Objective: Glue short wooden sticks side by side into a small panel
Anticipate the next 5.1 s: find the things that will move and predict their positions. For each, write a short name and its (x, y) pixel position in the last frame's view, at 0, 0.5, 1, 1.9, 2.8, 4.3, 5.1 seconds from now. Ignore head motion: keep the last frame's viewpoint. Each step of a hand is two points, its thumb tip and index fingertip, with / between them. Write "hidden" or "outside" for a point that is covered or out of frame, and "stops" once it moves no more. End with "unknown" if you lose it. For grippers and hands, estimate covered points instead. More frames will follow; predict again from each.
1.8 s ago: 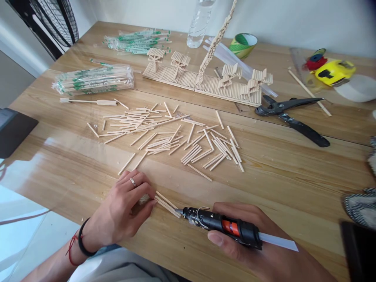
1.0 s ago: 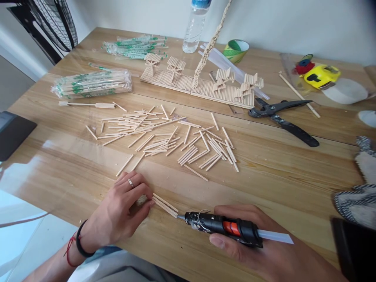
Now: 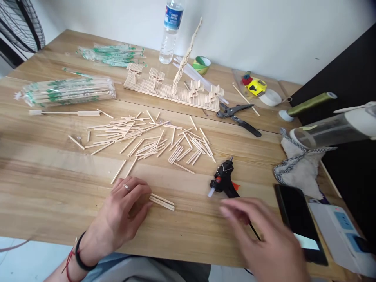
left hand: (146, 197)/(151, 199) (147, 196)/(152, 200) (147, 195)/(153, 200) (147, 195)/(152, 202) (146, 195)/(151, 203) (142, 195)/(146, 202) (142, 196)/(145, 208)
right hand: (219, 207)/(217, 201) (177, 203)/(173, 205) (177, 204)/(172, 208) stops

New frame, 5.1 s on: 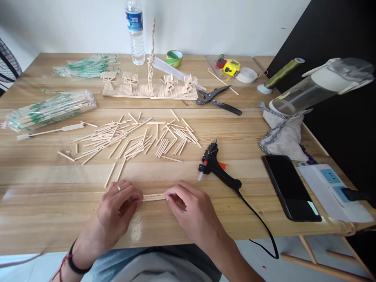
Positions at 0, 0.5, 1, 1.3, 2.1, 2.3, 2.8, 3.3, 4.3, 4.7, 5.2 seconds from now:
small panel of short wooden sticks: (154, 197) (153, 197) (152, 197) (151, 198) (146, 191) (144, 186) (133, 153) (130, 159) (128, 155) stops
left hand: (136, 194)/(140, 204) (135, 195)/(141, 200) (135, 196)/(140, 199) (133, 198)/(139, 200) (104, 197)/(110, 201) (101, 186)/(108, 189) (113, 141)/(120, 144) (122, 166)/(128, 142) stops
right hand: (171, 194)/(166, 202) (171, 193)/(165, 200) (168, 196)/(163, 200) (162, 199)/(161, 189) (148, 196)/(148, 178) (147, 192)/(145, 172) (140, 164)/(133, 145) (132, 169)/(128, 146) (125, 170)/(125, 139) (128, 169)/(127, 141) (129, 167)/(129, 142)

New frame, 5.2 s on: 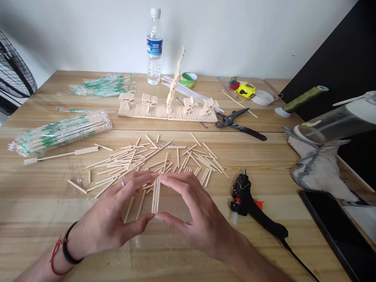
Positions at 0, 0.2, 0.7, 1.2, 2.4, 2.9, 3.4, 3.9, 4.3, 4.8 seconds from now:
small panel of short wooden sticks: (156, 195) (156, 195) (155, 197) (154, 200) (152, 196) (154, 200) (154, 201) (155, 203) stops
left hand: (148, 207)/(159, 177) (147, 206)/(159, 178) (148, 208)/(161, 178) (147, 212)/(162, 182) (148, 204)/(159, 182) (150, 209)/(161, 185) (150, 210)/(161, 188) (151, 211)/(161, 191) stops
right hand: (157, 211)/(159, 181) (156, 214)/(158, 182) (156, 216)/(158, 183) (154, 220)/(156, 186) (169, 198)/(168, 211) (169, 197)/(166, 208) (165, 201)/(166, 211) stops

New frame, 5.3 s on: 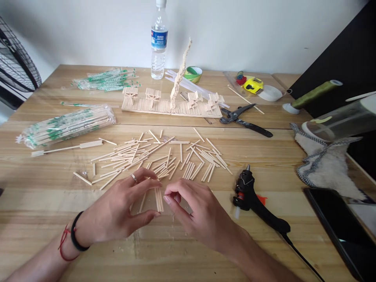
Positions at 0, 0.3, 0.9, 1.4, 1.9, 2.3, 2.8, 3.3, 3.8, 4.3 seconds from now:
right hand: (168, 195)/(167, 202) (168, 196)/(166, 203) (169, 195)/(168, 204) (167, 196)/(166, 205) (168, 196)/(169, 204) (169, 197)/(169, 205) (168, 197)/(169, 206) (165, 198)/(168, 208) (165, 200)/(167, 209) (163, 200)/(166, 210)

